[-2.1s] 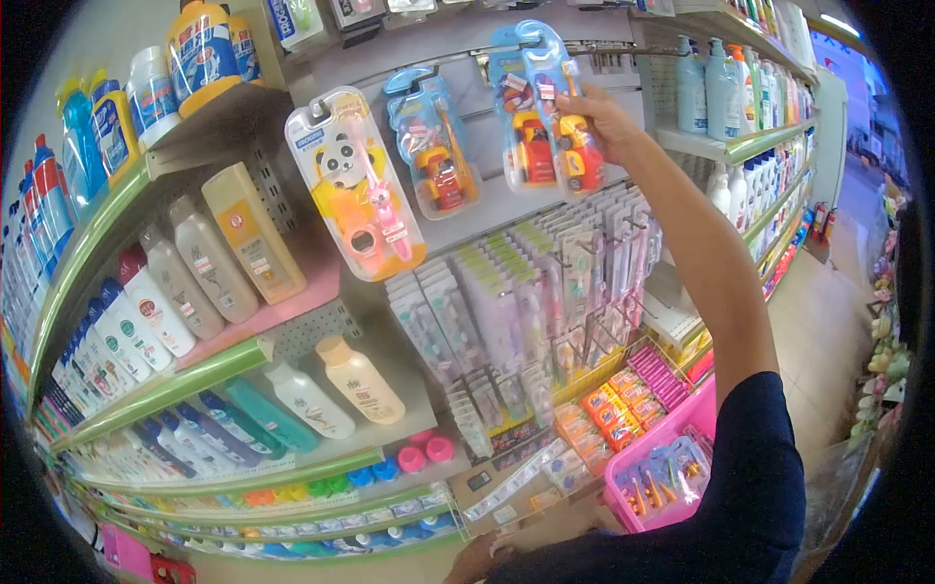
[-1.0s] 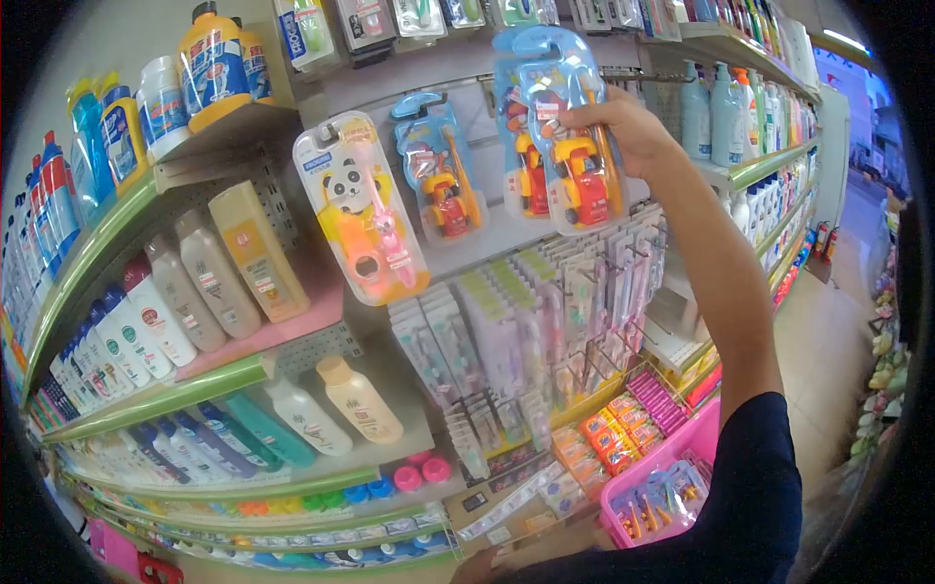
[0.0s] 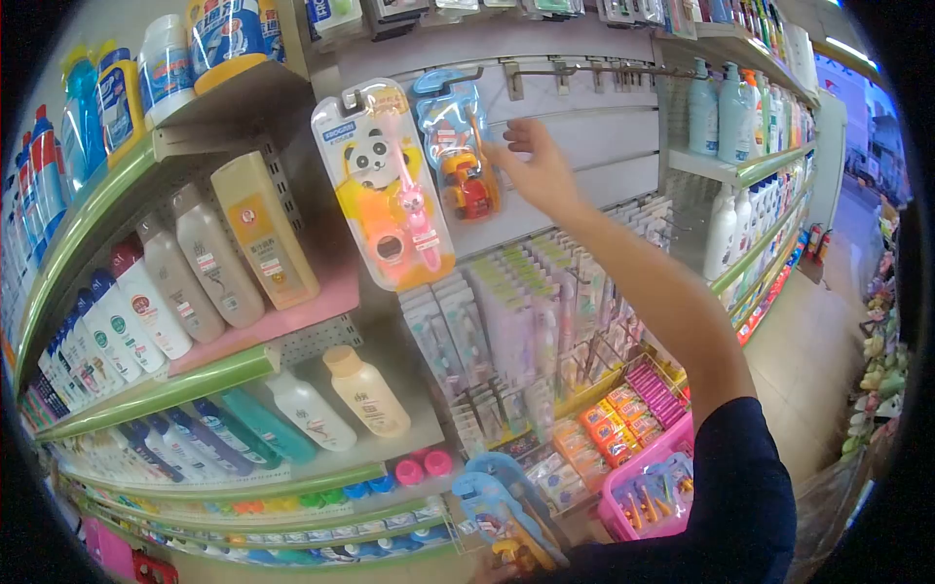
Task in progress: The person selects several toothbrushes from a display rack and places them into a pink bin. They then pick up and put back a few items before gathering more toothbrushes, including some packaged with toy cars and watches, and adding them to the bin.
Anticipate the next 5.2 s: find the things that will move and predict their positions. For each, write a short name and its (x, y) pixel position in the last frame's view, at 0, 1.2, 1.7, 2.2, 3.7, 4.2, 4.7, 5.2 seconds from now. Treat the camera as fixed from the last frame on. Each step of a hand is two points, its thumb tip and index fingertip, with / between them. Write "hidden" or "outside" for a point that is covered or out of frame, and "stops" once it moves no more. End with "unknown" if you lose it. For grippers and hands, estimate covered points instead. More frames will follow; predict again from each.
bunch of blue toy-car toothbrush packs: (505, 515) (485, 509) (503, 512) (548, 496) (680, 472) (678, 497) (651, 494) (651, 494)
bunch of blue toy-car toothbrush packs: (457, 149) (488, 134) (542, 141) (625, 461) (699, 481) (705, 488) (669, 530) (669, 530)
left hand: (523, 551)/(521, 530) (496, 552)/(497, 530) (505, 555)/(508, 531) (556, 528)/(542, 502) (691, 486)/(669, 471) (653, 511)/(648, 501) (608, 535)/(600, 530) (607, 534)/(600, 527)
right hand: (490, 155)/(508, 136) (495, 130)/(483, 117) (551, 114)/(530, 96) (625, 454)/(615, 452) (699, 473)/(685, 475) (705, 480)/(692, 483) (673, 521)/(661, 516) (664, 515)/(663, 504)

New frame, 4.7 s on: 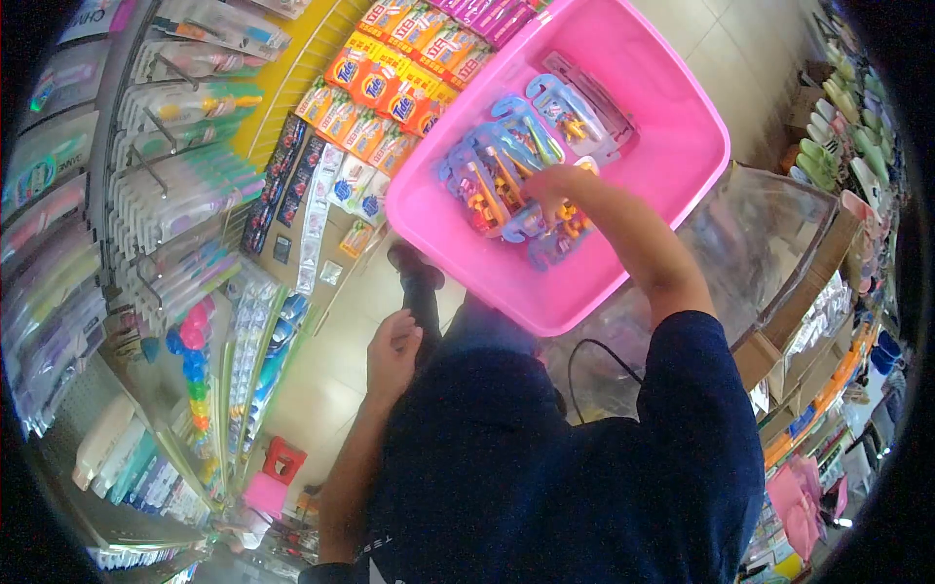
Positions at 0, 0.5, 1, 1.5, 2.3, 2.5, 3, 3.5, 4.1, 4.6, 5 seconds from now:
panda toothbrush packs with pink watch: hidden hidden hidden hidden hidden hidden hidden (154, 552) (212, 445) (199, 434) (196, 434)
left hand: (418, 331)/(407, 313) (410, 338)/(398, 318) (361, 376)/(349, 356) (287, 386)/(275, 356) (283, 387)/(269, 355) (295, 381)/(280, 349) (306, 388)/(295, 361) (213, 512)/(192, 491) (232, 478)/(221, 457) (233, 477)/(228, 458) (233, 478)/(231, 460)
right hand: (556, 222)/(536, 202) (534, 217)/(528, 196) (522, 188)/(521, 161) unknown

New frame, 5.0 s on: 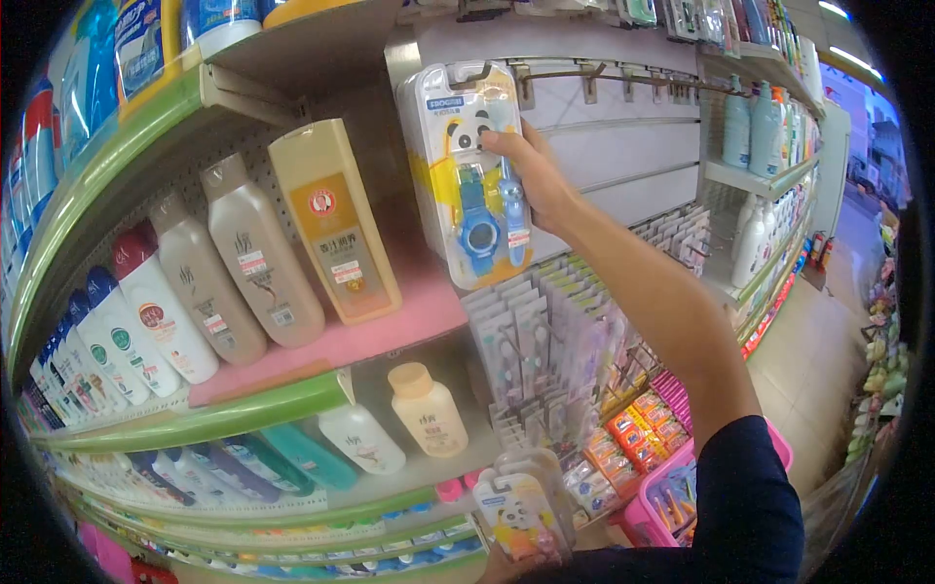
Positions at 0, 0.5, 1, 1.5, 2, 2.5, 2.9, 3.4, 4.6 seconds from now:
panda toothbrush packs with pink watch: (522, 510) (530, 507) (527, 507) (535, 512) (574, 533) (544, 570) (606, 552) (613, 556) (658, 557)
panda toothbrush packs with blue watch: (470, 175) (506, 172) (515, 177) (536, 193) (555, 180) (610, 518) (653, 543) (655, 561) (703, 481)
left hand: (543, 548)/(545, 538) (545, 548)/(547, 542) (538, 552)/(537, 547) (546, 556)/(545, 551) (603, 571)/(595, 560) outside/(579, 573) (624, 579)/(622, 568) (627, 580)/(623, 566) (685, 556)/(671, 559)
right hand: (484, 136)/(480, 120) (520, 111)/(504, 112) (536, 102)/(511, 117) (561, 109)/(536, 114) (575, 127)/(553, 79) (640, 501)/(605, 487) (682, 518)/(659, 521) (686, 543)/(665, 550) (719, 465)/(725, 454)

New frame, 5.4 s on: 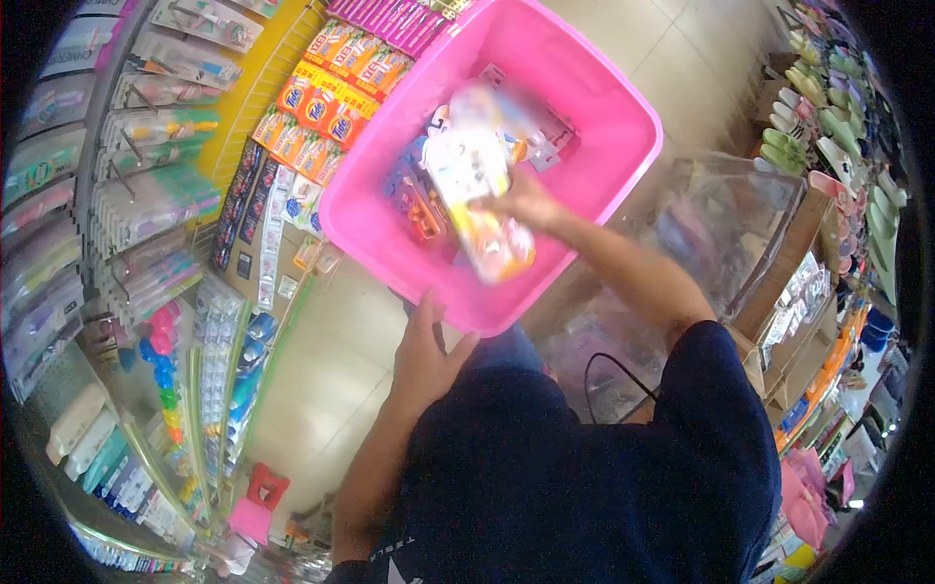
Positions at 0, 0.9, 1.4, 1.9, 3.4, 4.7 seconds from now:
panda toothbrush packs with pink watch: (479, 201) (549, 150) (544, 157) stops
pink plastic bin: (492, 164) (492, 164) (492, 164) (467, 201) (500, 178) (486, 173)
left hand: (473, 336)/(427, 291) (380, 382)/(366, 370) (369, 410)/(360, 402) (341, 416)/(337, 406) (400, 393)/(373, 385) (390, 344)/(380, 333)
right hand: (475, 202)/(483, 161) (534, 144)/(543, 139) (532, 174)/(542, 173) (416, 326)/(427, 301) (527, 300)/(532, 283) (519, 287)/(526, 280)

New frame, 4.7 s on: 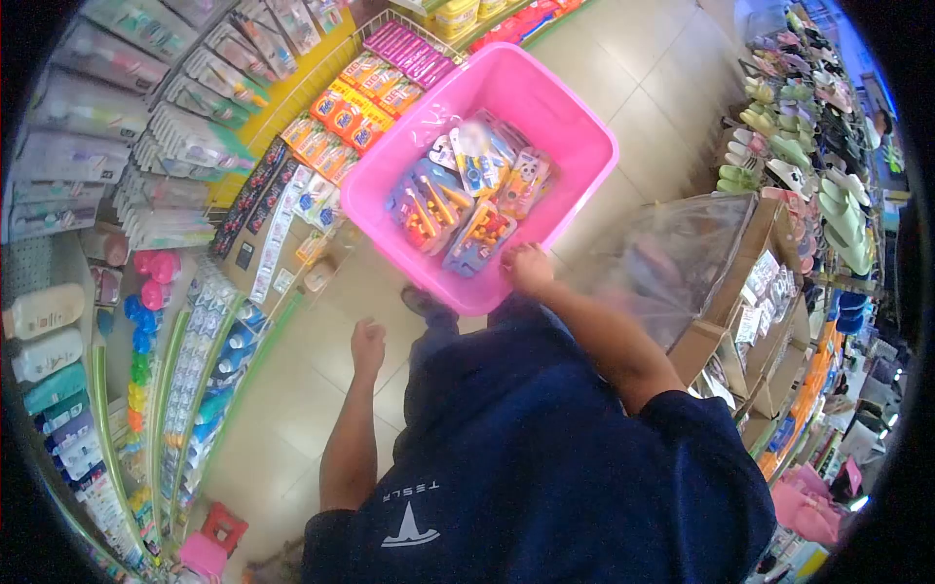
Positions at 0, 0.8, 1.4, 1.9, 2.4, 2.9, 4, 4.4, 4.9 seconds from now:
pink plastic bin: (479, 178) (485, 172) (483, 175) (477, 186) (471, 192) stops
blue toy-car toothbrush pack: hidden hidden (439, 195) (439, 195) (436, 194) (412, 241) (394, 274) (393, 275) (382, 258)
blue toy-car toothbrush pack: hidden hidden (414, 212) (414, 212) (414, 212) (414, 212) (414, 212) (408, 216) (409, 264)
left hand: (382, 327)/(374, 319) (418, 244)/(378, 251) (417, 250)/(378, 248) (416, 258)/(374, 256) (423, 259)/(379, 250) (404, 233)/(405, 229) (376, 268)/(385, 264) (378, 268)/(385, 265) (390, 262)/(393, 258)
right hand: (505, 271)/(511, 266) (556, 190)/(560, 188) (555, 191)/(562, 192) (453, 205)/(457, 195) (443, 209)/(449, 196) (443, 244)/(444, 247) (412, 227)/(429, 212) (418, 220)/(429, 213) (431, 257)/(432, 244)

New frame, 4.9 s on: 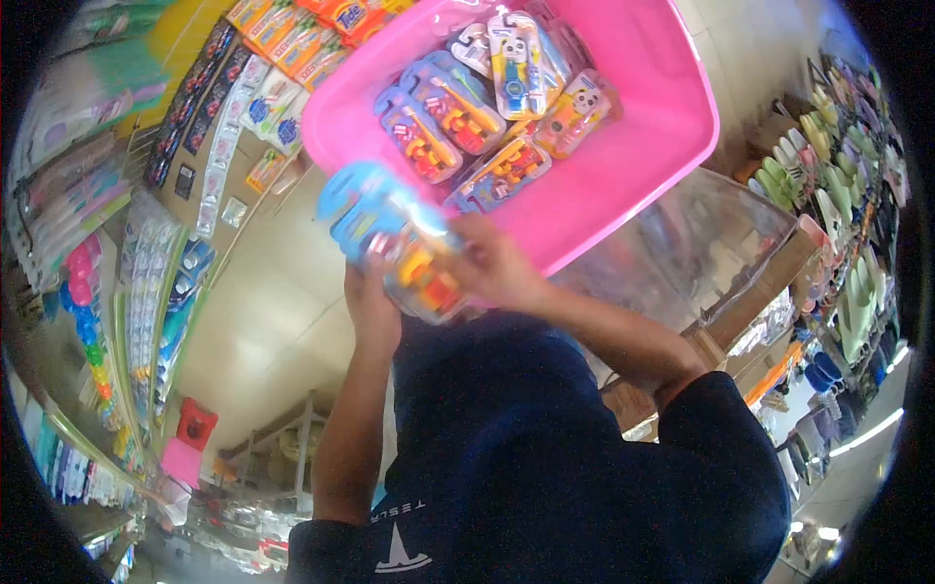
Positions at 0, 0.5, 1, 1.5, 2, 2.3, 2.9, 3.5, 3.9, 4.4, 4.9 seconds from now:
blue toy-car toothbrush pack: (365, 226) (378, 221) (407, 263) (422, 276) (420, 265) (429, 253) (422, 246) (397, 295) (386, 298) (360, 279) (388, 358)
blue toy-car toothbrush pack: (408, 248) (400, 253) (385, 289) (405, 300) (402, 283) (410, 275) (401, 275) (374, 314) (360, 321) (328, 307) (341, 380)
blue toy-car toothbrush pack: (454, 104) (454, 104) (454, 104) (446, 97) (454, 112) (416, 132) (466, 170) (418, 268) (403, 262) (378, 237) (432, 376)
blue toy-car toothbrush pack: (418, 136) (418, 136) (418, 136) (418, 136) (418, 136) (418, 136) (418, 136) (418, 136) (411, 134) (444, 169) (483, 342)
left hand: (379, 250)/(384, 235) (398, 245)/(390, 229) (364, 264)/(389, 248) (383, 284)/(396, 264) (380, 269)/(390, 254) (390, 259)/(403, 244) (374, 257)/(407, 238) (345, 305)/(379, 275) (328, 308)/(361, 282) (289, 293)/(328, 260) (296, 400)/(378, 379)
right hand: (445, 256)/(448, 226) (440, 275)/(437, 228) (452, 166)/(460, 153) (454, 118)/(477, 103) (475, 124)/(487, 109) (433, 144)/(445, 127) (495, 193)/(489, 181) (430, 151)/(443, 127) (424, 147)/(438, 139) (498, 206)/(487, 180) (523, 395)/(521, 349)

